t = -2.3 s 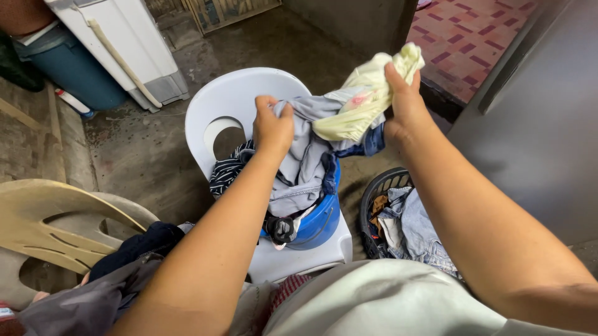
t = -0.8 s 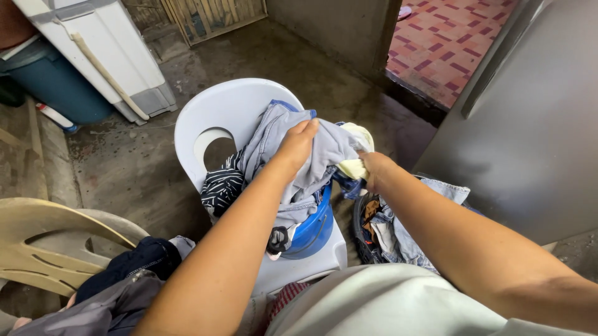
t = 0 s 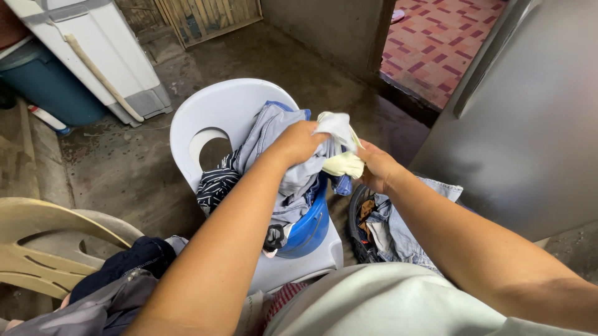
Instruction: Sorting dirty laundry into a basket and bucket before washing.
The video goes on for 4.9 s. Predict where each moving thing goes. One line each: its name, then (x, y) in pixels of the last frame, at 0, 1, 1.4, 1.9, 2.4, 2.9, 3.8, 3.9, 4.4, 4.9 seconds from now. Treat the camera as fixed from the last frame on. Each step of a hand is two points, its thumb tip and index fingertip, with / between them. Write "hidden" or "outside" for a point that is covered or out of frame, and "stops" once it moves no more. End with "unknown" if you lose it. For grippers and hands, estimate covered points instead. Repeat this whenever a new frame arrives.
light grey garment with blue trim: (294, 168) (288, 172) (288, 184) (292, 180) (302, 169) (298, 174) (307, 174) (306, 176) (316, 157) (308, 158)
small pale yellow garment: (345, 161) (346, 188) (324, 144) (314, 126) (311, 127) (300, 131) (290, 135) (274, 141) (260, 149) (260, 149)
left hand: (328, 138)/(323, 139) (312, 120)/(312, 133) (322, 177)/(307, 160) (309, 138)/(307, 139) (303, 126)/(302, 121) (281, 131)/(276, 133) (278, 130)/(278, 133) (272, 136)/(269, 136) (312, 130)/(305, 126) (309, 116)/(304, 116)
right hand: (356, 147)/(348, 139) (330, 169)/(320, 179) (336, 149)/(315, 150) (318, 129)/(325, 121) (302, 152)/(300, 139) (321, 142)/(322, 137) (355, 124)/(347, 125) (371, 122)/(363, 121) (348, 109)/(334, 119) (330, 138)/(329, 127)

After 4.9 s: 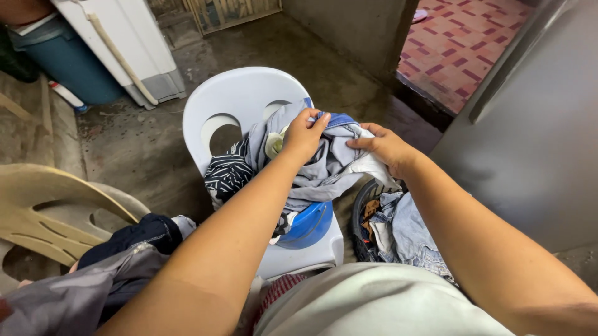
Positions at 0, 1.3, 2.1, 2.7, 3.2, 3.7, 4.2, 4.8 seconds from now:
light grey garment with blue trim: (325, 161) (316, 194) (383, 105) (348, 191) (323, 194) (363, 141) (473, 156) (522, 142)
small pale yellow garment: (275, 143) (275, 143) (221, 170) (215, 191) (215, 191) (297, 154) (356, 162) (520, 224)
left hand: (329, 118)/(323, 117) (300, 179)/(302, 179) (242, 154)/(215, 152) (304, 197)/(292, 176) (325, 166)/(326, 161) (315, 150)/(317, 144) (291, 151)/(293, 146) (431, 204)/(429, 193)
right hand: (349, 142)/(349, 130) (302, 203)/(328, 173) (470, 59)/(457, 39) (355, 141)/(362, 111) (332, 179)/(335, 163) (398, 124)/(389, 112) (535, 140)/(527, 128) outside/(570, 103)

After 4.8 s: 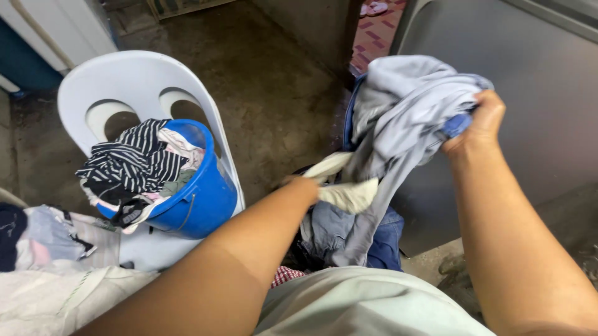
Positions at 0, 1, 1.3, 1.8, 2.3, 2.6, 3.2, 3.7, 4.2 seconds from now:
light grey garment with blue trim: (406, 117) (501, 167) (575, 206) outside outside stops
small pale yellow garment: (341, 187) (430, 242) (514, 258) outside outside outside hidden hidden hidden
navy and white striped garment: (131, 161) (131, 161) (131, 161) (131, 161) (131, 161) (131, 161) (131, 161) (131, 161) (180, 164)
left hand: (347, 182)/(348, 172) (457, 209)/(442, 181) (502, 187)/(500, 178) outside outside outside (517, 164)/(505, 154) (309, 178)/(301, 166) (221, 197)/(214, 184)
right hand: (471, 91)/(450, 79) (581, 141)/(550, 118) outside/(584, 188) outside outside outside (570, 154)/(597, 135) (318, 154)/(309, 142) (214, 162)/(208, 155)

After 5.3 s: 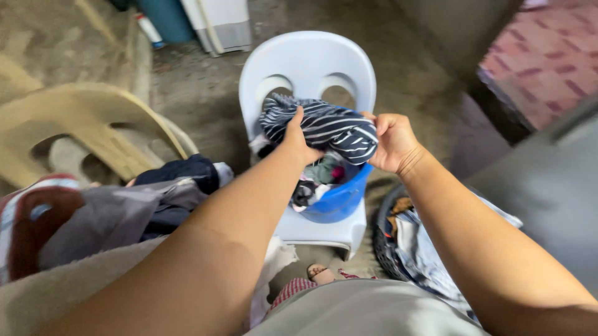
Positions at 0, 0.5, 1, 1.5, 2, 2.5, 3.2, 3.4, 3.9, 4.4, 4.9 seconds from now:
navy and white striped garment: (322, 128) (545, 128) outside outside outside hidden hidden hidden hidden hidden hidden
bunch of black, white and grey-green socks: (313, 184) (313, 184) (313, 184) (313, 184) (313, 184) (313, 184) (311, 144) (311, 152) (303, 152) (300, 141) (407, 65)
left hand: (299, 108)/(324, 119) (489, 126)/(500, 133) outside outside outside (540, 149)/(546, 133) (317, 155)/(305, 143) (313, 162)/(300, 157) (296, 162)/(292, 156) (307, 152)/(303, 156) (403, 77)/(394, 82)
right hand: (375, 127)/(365, 122) (570, 134)/(516, 134) outside outside outside outside (349, 143)/(344, 135) (348, 152)/(344, 143) (341, 151)/(336, 145) (331, 147)/(322, 141) (401, 72)/(423, 67)

